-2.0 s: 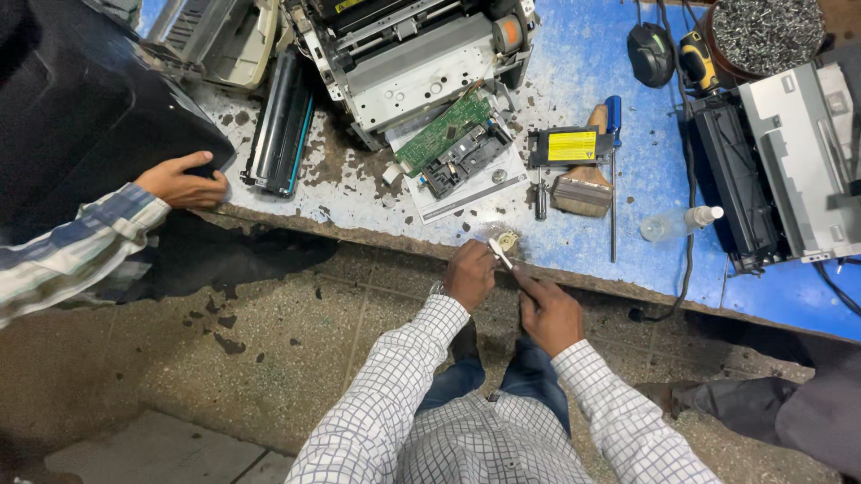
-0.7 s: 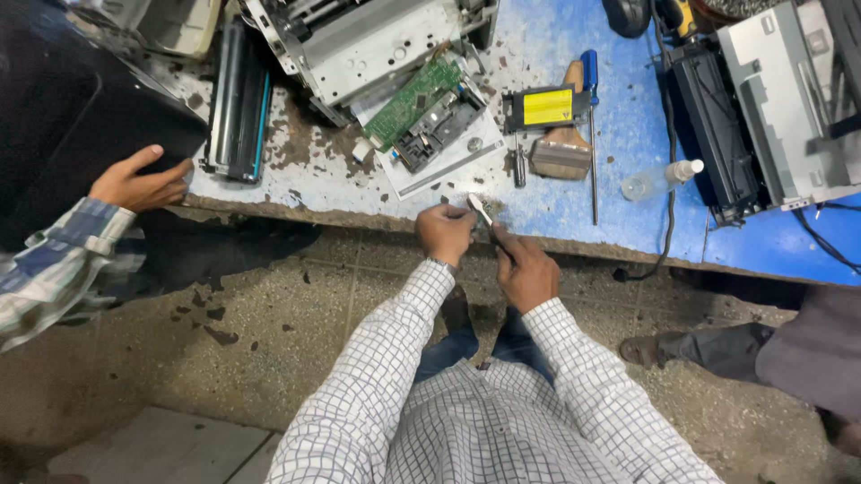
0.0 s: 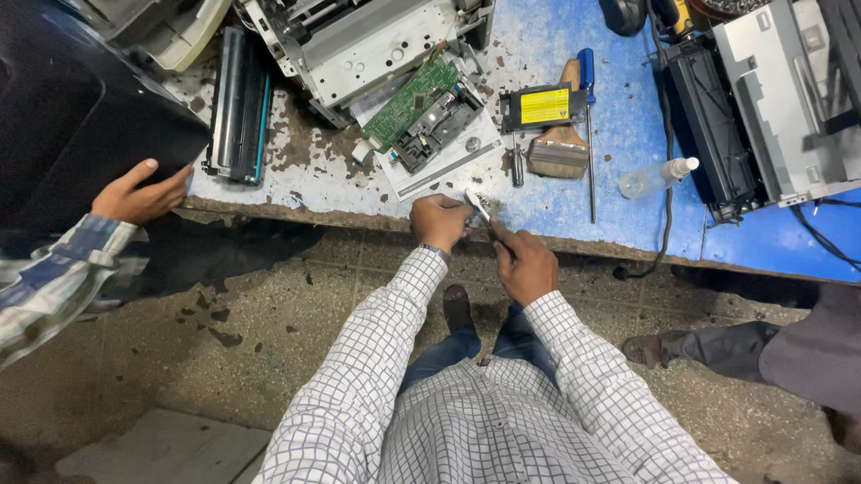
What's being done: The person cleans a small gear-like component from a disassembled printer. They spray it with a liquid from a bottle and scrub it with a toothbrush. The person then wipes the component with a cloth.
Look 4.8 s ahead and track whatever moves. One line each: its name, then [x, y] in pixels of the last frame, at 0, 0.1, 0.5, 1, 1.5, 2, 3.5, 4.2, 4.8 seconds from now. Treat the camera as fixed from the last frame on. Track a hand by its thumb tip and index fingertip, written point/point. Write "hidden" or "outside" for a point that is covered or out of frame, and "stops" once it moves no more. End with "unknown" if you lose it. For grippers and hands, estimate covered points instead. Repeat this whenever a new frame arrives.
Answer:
white and orange toothbrush: [494, 229] [503, 244] [506, 246] [507, 244] [518, 245] [512, 241] [528, 248] [515, 226] [507, 217]
small gear-like printer component: [468, 214] [471, 222] [479, 228] [479, 227] [478, 218] [475, 216] [480, 217] stops
left hand: [471, 215]/[466, 218] [471, 214]/[466, 216] [483, 224]/[477, 223] [481, 223]/[475, 222] [477, 209]/[472, 213] [475, 209]/[471, 213] [480, 223]/[485, 210] stops
right hand: [504, 259]/[501, 236] [504, 255]/[501, 228] [506, 259]/[506, 236] [515, 272]/[512, 249] [519, 257]/[520, 240] [522, 269]/[519, 248] [534, 266]/[533, 242] [542, 252]/[526, 225] [532, 239]/[515, 213]

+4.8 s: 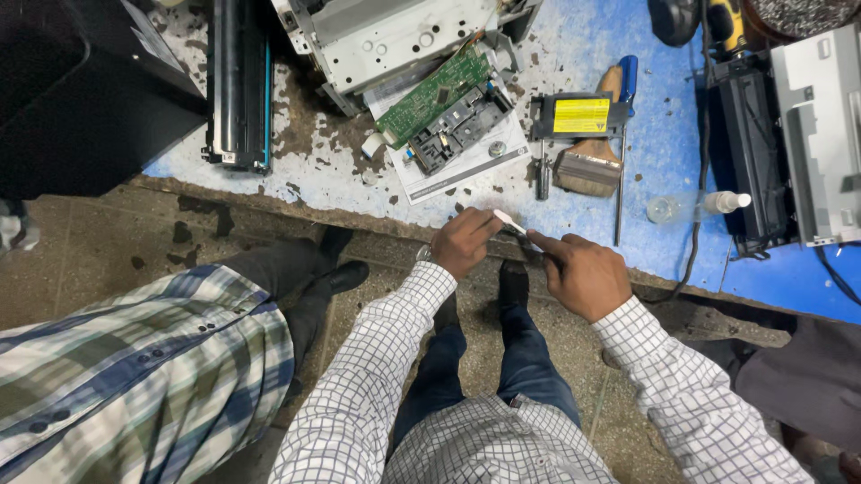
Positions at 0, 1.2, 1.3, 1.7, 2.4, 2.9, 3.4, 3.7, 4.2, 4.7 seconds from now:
white and orange toothbrush: [531, 238] [553, 237] [560, 243] [556, 253] [577, 245] [596, 238] stops
small gear-like printer component: [500, 226] [512, 220] [512, 229] [511, 228] [513, 227] [487, 239] [491, 249] [509, 248] [514, 242] [515, 253]
small clear spray bottle: [694, 207] [694, 207] [694, 207] [694, 207] [694, 207] [694, 207] [694, 207] [694, 217] [603, 236] [542, 255]
left hand: [483, 235]/[500, 219] [486, 238]/[504, 220] [484, 237]/[502, 221] [484, 233]/[502, 219] [485, 233]/[501, 217] [483, 244]/[485, 233] [489, 257]/[487, 245] [504, 259]/[503, 248] stops
right hand: [558, 267]/[541, 236] [577, 268]/[557, 237] [573, 265]/[556, 235] [574, 267]/[557, 243] [594, 267]/[579, 240] [601, 260]/[606, 237] [673, 242]/[756, 236] [709, 219]/[729, 191] [607, 255]/[608, 214] [537, 262]/[531, 234]

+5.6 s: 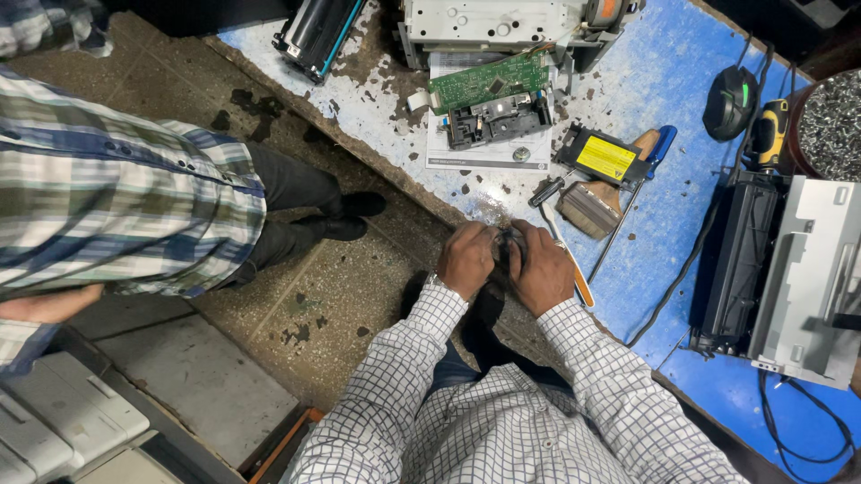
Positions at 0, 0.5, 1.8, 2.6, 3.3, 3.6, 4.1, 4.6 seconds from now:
white and orange toothbrush: [570, 259] [570, 259] [570, 259] [528, 258] [535, 257] [537, 260] [528, 255] [531, 254]
small clear spray bottle: [517, 246] [518, 245] [672, 246] stops
left hand: [488, 238]/[493, 230] [488, 238]/[493, 229] [475, 220]/[492, 212] [473, 230]/[493, 221] [474, 229]/[494, 219] [471, 234]/[491, 218] [474, 235]/[493, 219] [488, 235]/[499, 226]
right hand: [510, 242]/[516, 219] [512, 244]/[519, 220] [660, 262]/[726, 258] [541, 283]/[532, 249] [552, 282]/[538, 250] [551, 282]/[538, 251] [542, 273]/[532, 246] [542, 275]/[532, 247]

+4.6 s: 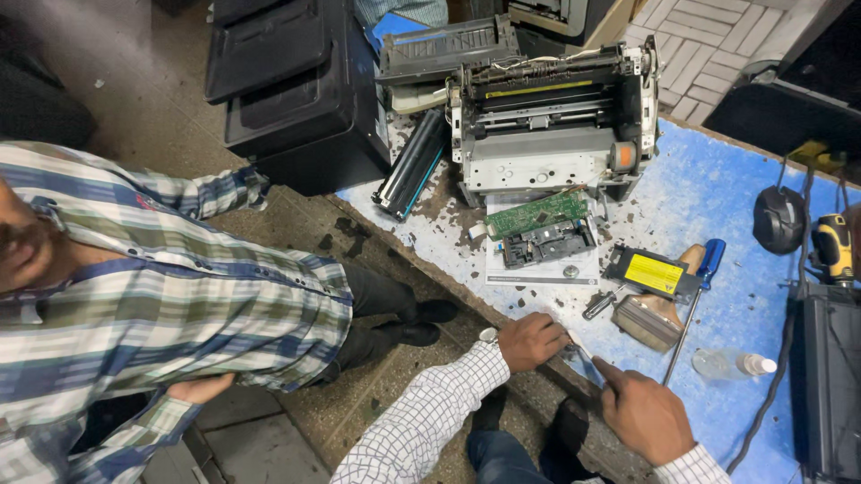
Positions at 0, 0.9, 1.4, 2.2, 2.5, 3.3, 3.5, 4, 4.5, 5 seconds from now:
white and orange toothbrush: [599, 368] [588, 355] [593, 365] [595, 359] [597, 361] [582, 360] [589, 370] [586, 367] [591, 376] [591, 381]
right hand: [612, 391]/[599, 361] [610, 383]/[599, 349] [611, 389]/[597, 356] [620, 397]/[608, 364] [620, 391]/[605, 359] [607, 391]/[596, 358] [602, 392]/[593, 358] [594, 390]/[586, 355] [598, 393]/[588, 360] [600, 394]/[589, 364]

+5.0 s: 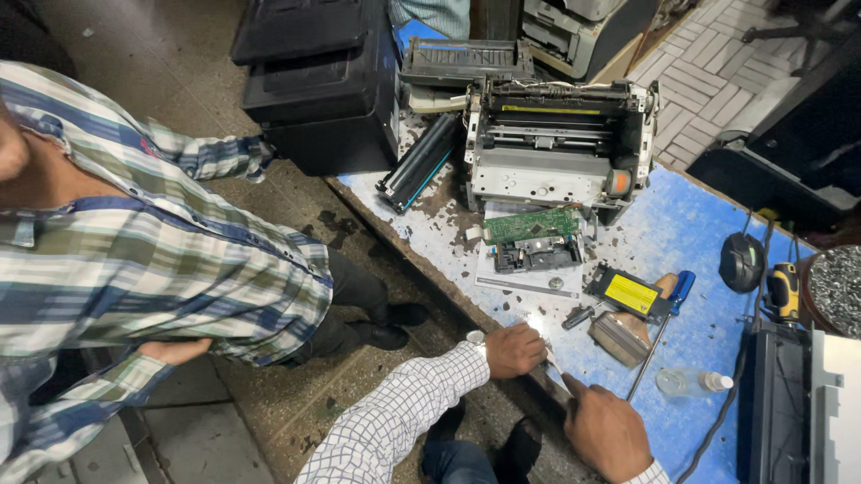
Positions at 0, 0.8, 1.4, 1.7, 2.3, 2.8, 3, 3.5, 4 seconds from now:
white and orange toothbrush: [565, 379] [566, 383] [560, 383] [564, 383] [568, 392] [581, 370] [574, 388] [545, 370] [512, 347]
small gear-like printer component: [546, 359] [546, 362] [536, 353] [540, 342] [535, 354] [527, 342] [514, 346] [516, 326] [490, 328]
left hand: [532, 352]/[535, 345] [534, 358]/[537, 350] [525, 360]/[532, 355] [522, 353]/[534, 349] [516, 352]/[526, 348] [513, 349]/[518, 342] [506, 357]/[508, 354] [510, 332]/[516, 330] [495, 330]/[500, 323]
right hand: [570, 394]/[562, 366] [570, 401]/[563, 372] [573, 419]/[565, 385] [573, 405]/[570, 376] [575, 399]/[566, 376] [592, 386]/[589, 361] [583, 409]/[580, 384] [539, 389]/[551, 363] [500, 369]/[508, 343]

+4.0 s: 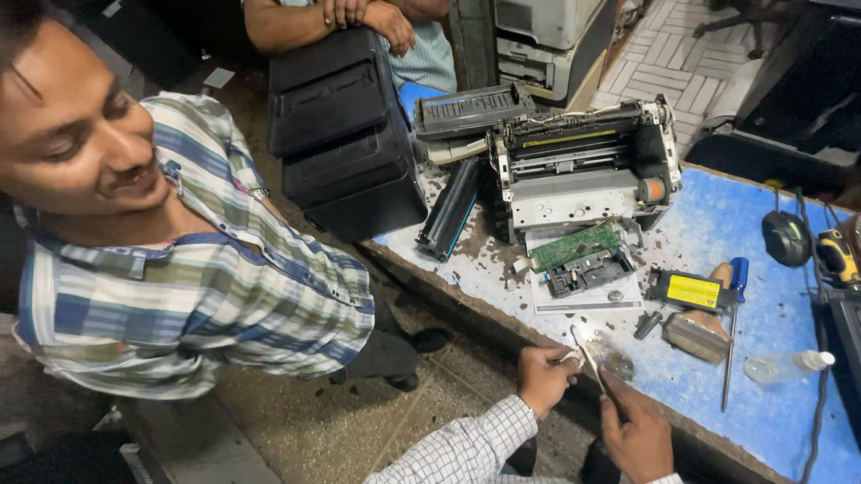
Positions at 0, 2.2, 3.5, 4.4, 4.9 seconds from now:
white and orange toothbrush: [596, 372] [719, 420] stops
small gear-like printer component: [572, 358] [638, 399] [582, 314] hidden hidden
small clear spray bottle: [786, 366] [786, 366] [786, 366] [790, 373] [782, 417]
left hand: [579, 359]/[580, 351] [649, 399]/[643, 393] [597, 320]/[597, 308] [822, 395]/[799, 355] [824, 445]/[780, 392]
right hand: [601, 398]/[602, 369] outside outside outside [836, 444]/[835, 384]

